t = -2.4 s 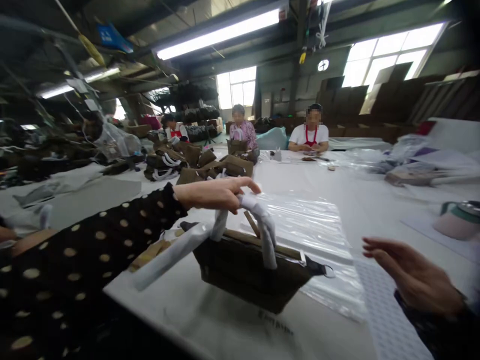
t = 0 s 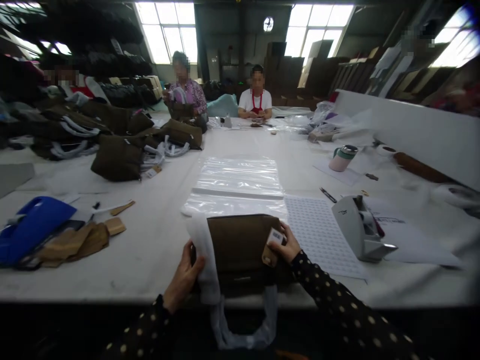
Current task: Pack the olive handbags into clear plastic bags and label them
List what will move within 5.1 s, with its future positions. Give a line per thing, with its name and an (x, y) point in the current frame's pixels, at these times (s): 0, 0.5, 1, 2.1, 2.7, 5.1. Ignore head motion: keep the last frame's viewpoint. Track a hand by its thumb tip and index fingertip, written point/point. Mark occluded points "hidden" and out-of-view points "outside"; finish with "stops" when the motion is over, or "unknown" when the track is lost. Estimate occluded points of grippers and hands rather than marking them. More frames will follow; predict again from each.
olive handbag: (239, 255) (235, 234) (234, 234) (233, 220) (233, 220) (236, 253)
clear plastic bag: hidden hidden hidden (238, 186) (238, 184) (239, 231)
left hand: (202, 250)/(197, 236) (216, 228)/(216, 207) (230, 226)/(227, 207) (226, 192)/(220, 199) (218, 194)/(212, 190) (125, 208)/(141, 206)
right hand: (267, 242)/(275, 221) (258, 223)/(250, 215) (235, 235)/(235, 214) (255, 204)/(254, 205) (265, 194)/(263, 197) unknown

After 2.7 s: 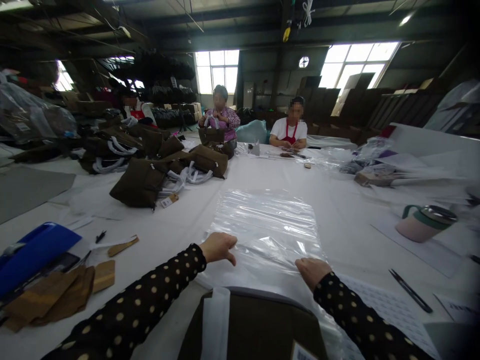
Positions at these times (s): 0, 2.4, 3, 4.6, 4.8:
olive handbag: (255, 330) outside outside (266, 304) (264, 249)
clear plastic bag: (266, 245) outside outside (268, 296) (267, 232)
left hand: (237, 259)/(229, 250) outside (87, 275)/(114, 259) (185, 217)/(187, 223) (164, 180)/(172, 193)

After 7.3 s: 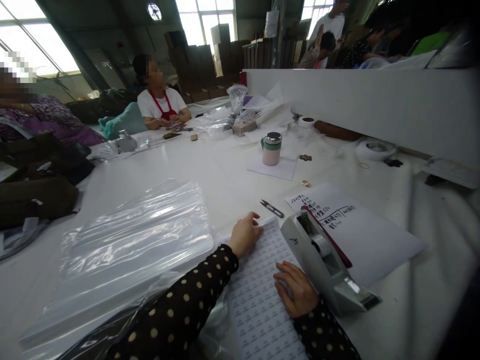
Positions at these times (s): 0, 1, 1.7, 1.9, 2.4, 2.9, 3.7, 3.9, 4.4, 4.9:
small white label sticker: hidden hidden (284, 237) (286, 250) (282, 249) (276, 265) (270, 277) (270, 276) (271, 274) (195, 350)
sheet of label stickers: (259, 295) (275, 294) (283, 310) (273, 340) stops
grey tape dispenser: (324, 262) (319, 239) (318, 250) stops
left hand: (261, 229)/(259, 219) (248, 234)/(254, 226) (283, 245)/(284, 237) (288, 258)/(284, 246) (280, 259)/(282, 251) (272, 274)/(276, 270) (265, 286)/(275, 281) (263, 284)/(272, 280) (263, 277)/(268, 277) outside
right hand: (282, 284)/(276, 278) (300, 235)/(307, 209) (289, 235)/(286, 238) (288, 248)/(285, 252) (284, 253)/(281, 254) (280, 270)/(273, 270) (278, 285)/(270, 287) (280, 284)/(271, 286) (280, 280)/(270, 280) outside/(210, 352)

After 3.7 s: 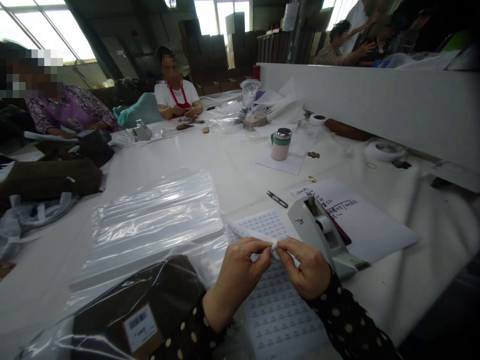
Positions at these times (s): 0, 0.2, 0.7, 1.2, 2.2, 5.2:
olive handbag: (135, 312) (135, 312) (135, 312) (135, 312) (184, 303) outside
clear plastic bag: (139, 308) (139, 308) (139, 308) (139, 308) (179, 332) (82, 345)
small white label sticker: (275, 245) (274, 244) (275, 243) (221, 273) outside hidden
left hand: (270, 251)/(278, 248) (268, 250)/(276, 248) (268, 245)/(272, 246) (215, 290)/(220, 281) outside unknown
right hand: (281, 251)/(274, 252) (282, 250)/(275, 251) (282, 248)/(274, 249) (235, 299)/(230, 280) outside unknown

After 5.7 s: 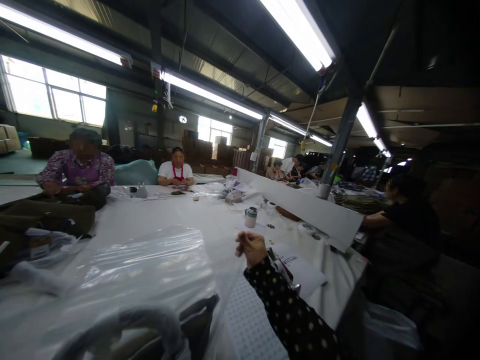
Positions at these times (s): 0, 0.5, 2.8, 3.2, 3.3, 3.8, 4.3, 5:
olive handbag: (154, 342) (129, 276) hidden (144, 351) (141, 359) (142, 344) (161, 319) (164, 331)
clear plastic bag: (139, 305) (137, 277) hidden outside outside outside outside outside
right hand: (236, 231)/(234, 241) (236, 228)/(236, 233) (296, 275)/(298, 269) (306, 297)/(315, 305) (295, 295)/(302, 301) unknown

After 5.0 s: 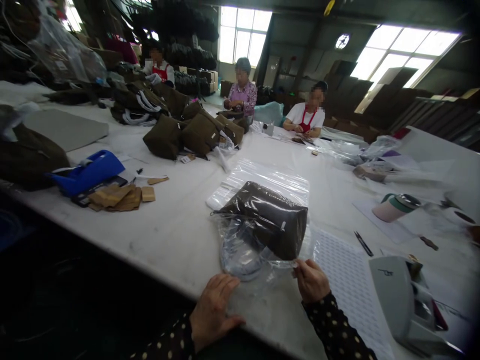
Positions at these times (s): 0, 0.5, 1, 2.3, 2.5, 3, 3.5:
olive handbag: (266, 220) (266, 220) (256, 227) (248, 220) (247, 225) (248, 223) (252, 232)
clear plastic bag: (261, 243) (247, 253) (252, 243) (249, 231) (246, 236) (245, 241) (247, 241)
left hand: (241, 304)/(240, 284) (198, 281)/(203, 283) (242, 261)/(246, 242) (240, 251)/(245, 235) (241, 253)/(244, 235) (237, 256)/(238, 235) (228, 261)/(230, 243)
right hand: (296, 264)/(292, 265) (271, 272)/(279, 281) (255, 272)/(256, 256) unknown

